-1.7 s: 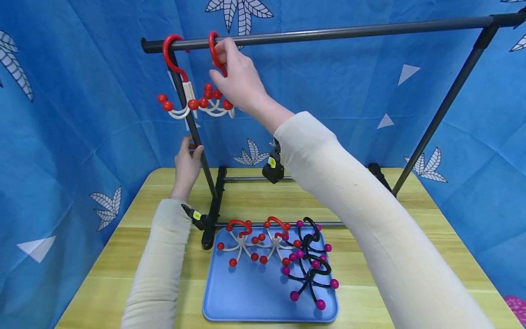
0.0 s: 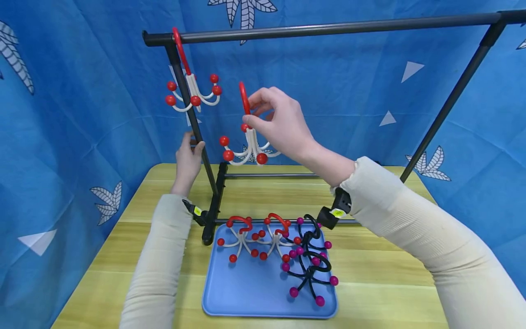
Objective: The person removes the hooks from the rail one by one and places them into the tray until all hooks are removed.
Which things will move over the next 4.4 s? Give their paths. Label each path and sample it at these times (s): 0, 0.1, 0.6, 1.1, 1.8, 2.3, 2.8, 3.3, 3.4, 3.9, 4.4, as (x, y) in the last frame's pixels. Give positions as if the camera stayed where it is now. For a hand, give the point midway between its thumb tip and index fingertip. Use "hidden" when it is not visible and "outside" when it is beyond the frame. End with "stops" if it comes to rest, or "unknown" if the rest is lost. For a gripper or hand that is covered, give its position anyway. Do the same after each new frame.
red and white multi-prong hook: hidden (251, 144) (258, 179) (268, 215) (272, 252) (276, 268) (274, 276) (274, 281) stops

